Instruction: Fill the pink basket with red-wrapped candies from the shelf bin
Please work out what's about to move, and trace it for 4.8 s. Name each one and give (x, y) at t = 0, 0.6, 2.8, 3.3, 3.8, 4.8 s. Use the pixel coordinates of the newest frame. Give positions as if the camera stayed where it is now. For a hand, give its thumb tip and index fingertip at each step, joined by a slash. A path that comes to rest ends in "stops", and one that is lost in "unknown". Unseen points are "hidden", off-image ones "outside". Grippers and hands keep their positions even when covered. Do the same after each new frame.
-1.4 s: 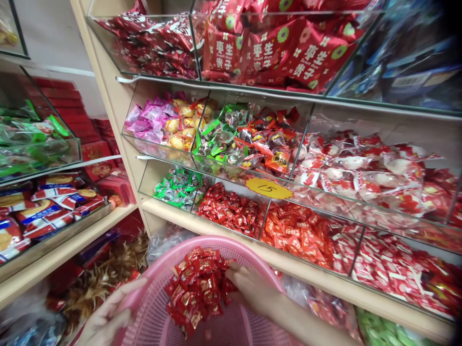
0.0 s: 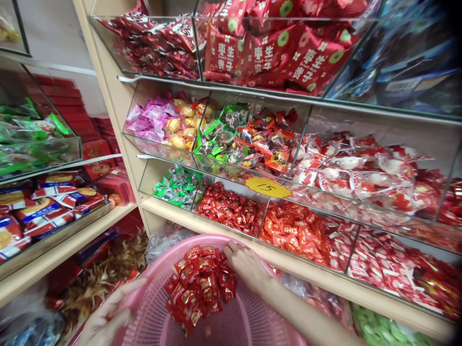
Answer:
handful of red-wrapped candies: hidden hidden hidden (230, 217) (227, 217) (225, 276)
right hand: (232, 257)/(229, 257) (232, 289)/(230, 283) (219, 217)/(224, 215) (228, 214)/(233, 205) (227, 213)/(230, 209) (230, 287)/(230, 276)

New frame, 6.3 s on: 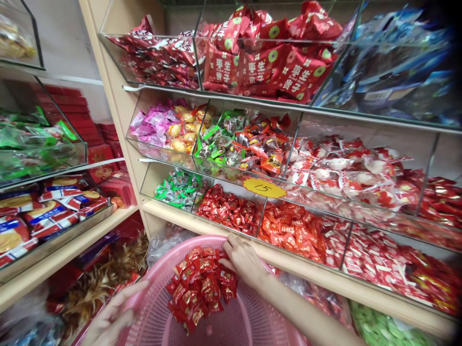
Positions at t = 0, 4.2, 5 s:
handful of red-wrapped candies: hidden (231, 213) (228, 275)
right hand: (221, 259)/(225, 252) (230, 217)/(228, 212) (232, 279)/(231, 271)

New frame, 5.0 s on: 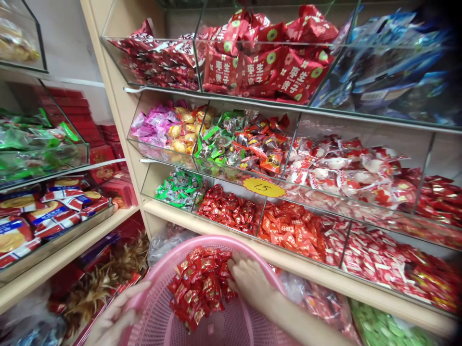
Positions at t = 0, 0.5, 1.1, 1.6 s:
right hand: (233, 277)/(231, 270) (234, 272)/(229, 268) (236, 321)/(236, 309) (237, 321)/(237, 312)

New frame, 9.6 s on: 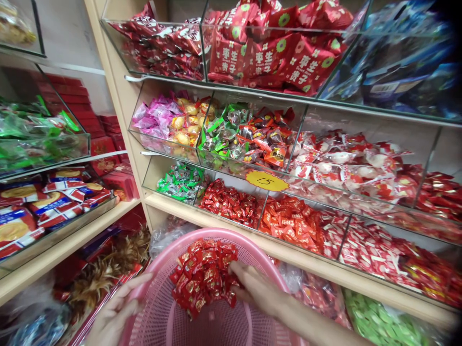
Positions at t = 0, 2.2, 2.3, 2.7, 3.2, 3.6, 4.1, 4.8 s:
right hand: (238, 289)/(233, 280) (251, 302)/(241, 299) (250, 303)/(239, 300) (249, 296)/(236, 287) (235, 302)/(232, 293) (236, 299)/(229, 280) (241, 299)/(233, 280) (234, 308)/(227, 276)

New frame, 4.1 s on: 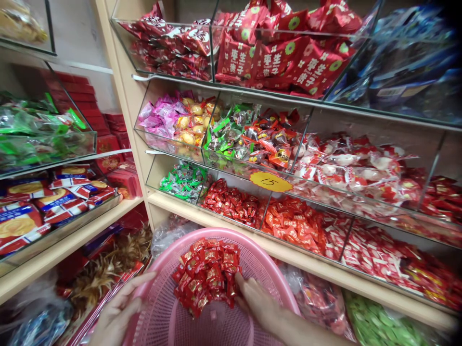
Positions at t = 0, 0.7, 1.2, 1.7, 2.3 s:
right hand: (243, 298)/(235, 279) (235, 307)/(228, 275) (238, 298)/(230, 275) (234, 293)/(232, 278) (230, 280)/(238, 271)

